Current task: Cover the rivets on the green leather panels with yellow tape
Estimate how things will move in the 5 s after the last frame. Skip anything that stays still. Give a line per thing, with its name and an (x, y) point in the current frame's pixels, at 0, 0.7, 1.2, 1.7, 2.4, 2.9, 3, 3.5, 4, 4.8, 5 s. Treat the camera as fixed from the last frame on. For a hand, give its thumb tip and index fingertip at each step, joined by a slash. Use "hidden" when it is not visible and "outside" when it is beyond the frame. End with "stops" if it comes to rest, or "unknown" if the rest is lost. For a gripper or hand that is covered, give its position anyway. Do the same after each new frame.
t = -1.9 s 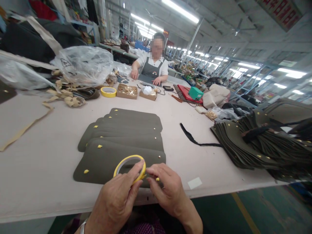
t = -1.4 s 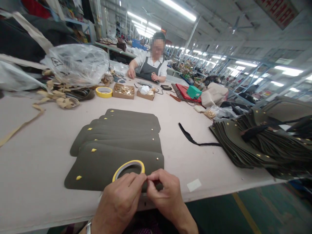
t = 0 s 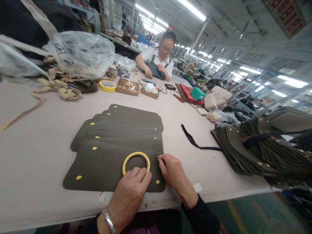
yellow tape roll: (136, 166) (131, 172) (135, 168) (135, 164) (134, 165) (132, 168) (133, 167) (131, 169) (134, 166) (135, 158) (137, 157)
green leather panel: (113, 169) (113, 169) (113, 169) (113, 169) (113, 169) (114, 178) (117, 179) (117, 177) stops
left hand: (143, 182)/(149, 180) (141, 183)/(145, 165) (148, 179)/(151, 181) (143, 179)/(147, 178) (143, 180)/(147, 180) (144, 181)/(147, 177) (143, 180)/(149, 174) (141, 179)/(144, 163) (143, 180)/(148, 166) (144, 169)/(148, 168) (144, 171)/(149, 168)
right hand: (160, 160)/(157, 161) (151, 180)/(144, 178) (155, 174)/(152, 178) (160, 155)/(158, 159) (159, 155)/(156, 157) (161, 166)/(159, 169) (164, 165)/(160, 168) (149, 180)/(143, 179) (152, 176)/(146, 178) (162, 149)/(161, 153) (159, 149)/(158, 152)

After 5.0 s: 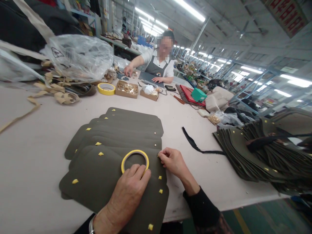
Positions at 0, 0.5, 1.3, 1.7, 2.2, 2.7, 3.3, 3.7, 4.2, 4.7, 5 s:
yellow tape roll: (135, 164) (136, 161) (131, 153) (129, 154) (131, 153) (134, 168) (140, 175) (135, 155) (136, 157) (137, 158) (138, 155)
left hand: (143, 178)/(148, 175) (146, 172)/(148, 173) (142, 161)/(143, 160) (140, 162)/(143, 160) (139, 164)/(146, 158) (142, 179)/(147, 162) (152, 191)/(155, 194) (144, 165)/(148, 164) (144, 172)/(149, 171) (145, 171)/(149, 171) (147, 166)/(149, 168)
right hand: (159, 155)/(158, 158) (160, 155)/(157, 157) (158, 160)/(160, 148) (160, 173)/(161, 157) (161, 151)/(160, 143) (152, 177)/(145, 176) (157, 179)/(157, 184) (166, 160)/(165, 164) (164, 169)/(162, 173) (164, 166)/(162, 159) (163, 169)/(160, 172)

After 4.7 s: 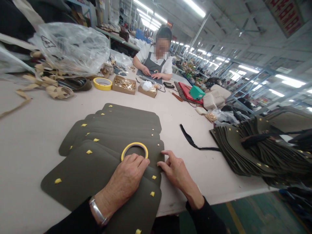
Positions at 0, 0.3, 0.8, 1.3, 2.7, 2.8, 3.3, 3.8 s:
yellow tape roll: (135, 154) (135, 152) (137, 151) (139, 161) (135, 155) (135, 154) (134, 154) (136, 152)
left hand: (143, 167)/(147, 168) (145, 162)/(147, 164) (145, 162)/(152, 156) (145, 175)/(154, 160) (142, 168)/(146, 169) (142, 168)/(146, 169) (143, 165)/(145, 166) (147, 160)/(148, 161)
right hand: (162, 162)/(160, 156) (161, 166)/(158, 168) (162, 168)/(158, 170) (155, 174)/(148, 176) (163, 151)/(163, 148) (163, 153)/(161, 154) (160, 154)/(160, 151) (159, 165)/(155, 163)

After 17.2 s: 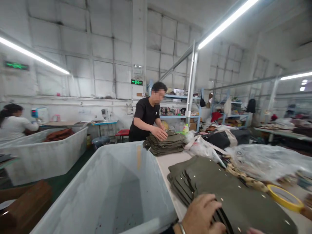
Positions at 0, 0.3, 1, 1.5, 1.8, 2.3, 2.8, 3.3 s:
fanned stack of green leather panels: (227, 194) (191, 177) stops
left hand: (224, 231)/(219, 204) outside/(218, 232) outside outside outside outside outside outside

